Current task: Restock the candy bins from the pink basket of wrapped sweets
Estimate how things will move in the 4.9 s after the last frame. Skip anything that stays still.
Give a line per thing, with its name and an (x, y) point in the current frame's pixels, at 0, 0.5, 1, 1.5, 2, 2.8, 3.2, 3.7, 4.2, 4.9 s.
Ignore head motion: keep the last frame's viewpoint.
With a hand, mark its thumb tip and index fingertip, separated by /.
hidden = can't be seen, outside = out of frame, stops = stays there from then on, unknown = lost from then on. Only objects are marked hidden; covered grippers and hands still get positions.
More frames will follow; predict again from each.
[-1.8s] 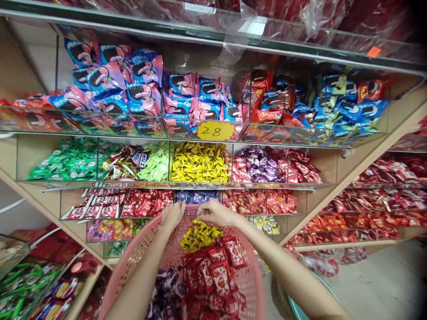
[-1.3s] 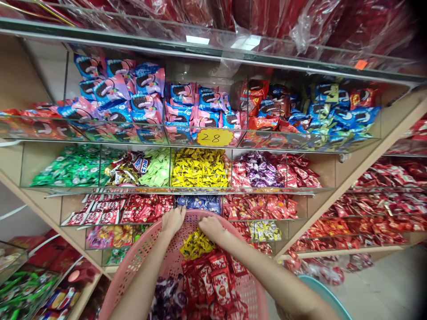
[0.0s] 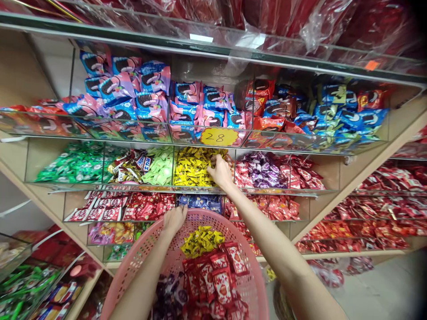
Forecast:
yellow wrapped candy: (211, 164) (208, 214) hidden hidden hidden hidden hidden hidden hidden hidden
right hand: (210, 166)/(212, 160) (211, 217)/(207, 212) (213, 227)/(208, 228) (212, 184)/(208, 184) (219, 172)/(216, 174) (217, 173)/(215, 169) (214, 185)/(210, 179) (217, 224)/(215, 225) (212, 208)/(210, 210) (218, 179)/(216, 181)

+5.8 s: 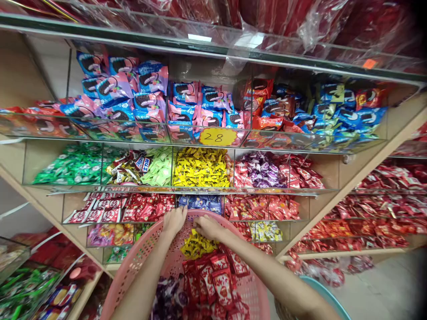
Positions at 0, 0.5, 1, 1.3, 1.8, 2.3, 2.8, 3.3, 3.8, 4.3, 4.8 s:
yellow wrapped candy: hidden hidden hidden hidden (213, 169) (197, 236) hidden hidden hidden hidden hidden
right hand: (199, 228)/(196, 229) (194, 219)/(193, 220) (216, 171)/(212, 171) (214, 173)/(211, 171) (210, 170)/(207, 169) (203, 239)/(201, 244) (199, 228)/(199, 229) (209, 180)/(207, 177) (214, 169)/(212, 170) (209, 234)/(209, 238) (213, 234)/(212, 236)

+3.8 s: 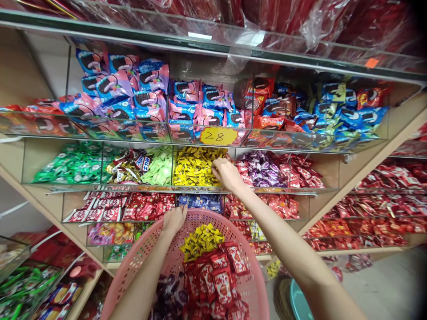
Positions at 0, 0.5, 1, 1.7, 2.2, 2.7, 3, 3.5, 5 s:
pink plastic basket of sweets: (185, 271) (185, 276) (185, 274) (185, 267) (185, 269) (185, 274) (184, 274) (185, 270) (188, 258)
yellow wrapped candy: hidden hidden hidden hidden (209, 174) (207, 228) hidden hidden hidden
right hand: (214, 168)/(213, 169) (210, 233)/(209, 237) (214, 233)/(212, 235) (202, 182)/(203, 182) (208, 176)/(206, 179) (209, 228)/(210, 231) (207, 229)/(210, 231) (203, 202)/(204, 204) (194, 167)/(198, 167)

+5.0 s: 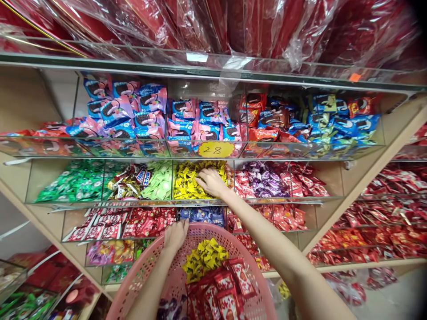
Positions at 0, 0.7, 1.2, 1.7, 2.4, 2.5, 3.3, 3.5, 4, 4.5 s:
pink plastic basket of sweets: (191, 279) (188, 288) (188, 288) (188, 289) (187, 295) (187, 295) (187, 298) (187, 298) (187, 296) (188, 293)
yellow wrapped candy: hidden hidden hidden hidden hidden hidden (214, 195) (211, 219) hidden hidden
right hand: (194, 180)/(199, 180) (205, 177)/(202, 177) (210, 173)/(208, 172) (208, 176)/(205, 175) (209, 200)/(209, 194) (209, 200)/(209, 194) (213, 201)/(210, 196) (211, 221)/(208, 217) unknown

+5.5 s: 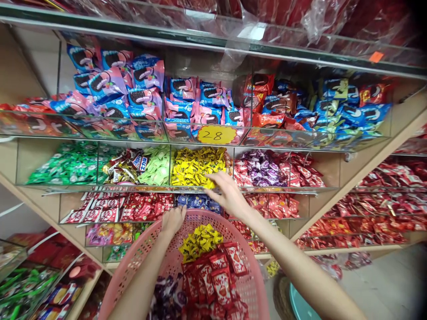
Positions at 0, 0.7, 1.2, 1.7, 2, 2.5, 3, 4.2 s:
right hand: (209, 190)/(205, 177) (213, 225)/(212, 220) (209, 178)/(213, 173) (209, 181)/(211, 173) (210, 180)/(211, 172) (214, 181)/(213, 172) (224, 231)/(220, 227) (222, 175)/(221, 177)

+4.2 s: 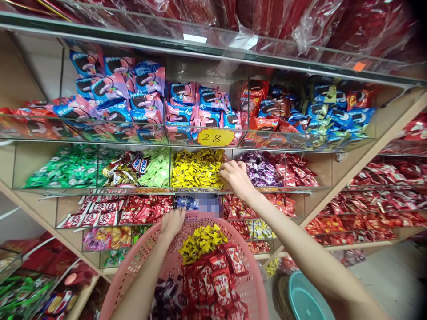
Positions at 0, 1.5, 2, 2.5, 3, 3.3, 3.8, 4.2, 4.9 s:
yellow wrapped candy: hidden hidden hidden (221, 172) (205, 221) (201, 230) hidden hidden hidden
right hand: (221, 176)/(220, 178) (223, 189)/(220, 190) (222, 182)/(223, 186) (222, 173)/(220, 175) (211, 217)/(211, 220) (206, 225)/(205, 228) (203, 226)/(204, 226) (203, 228)/(203, 229) (209, 179)/(208, 178)

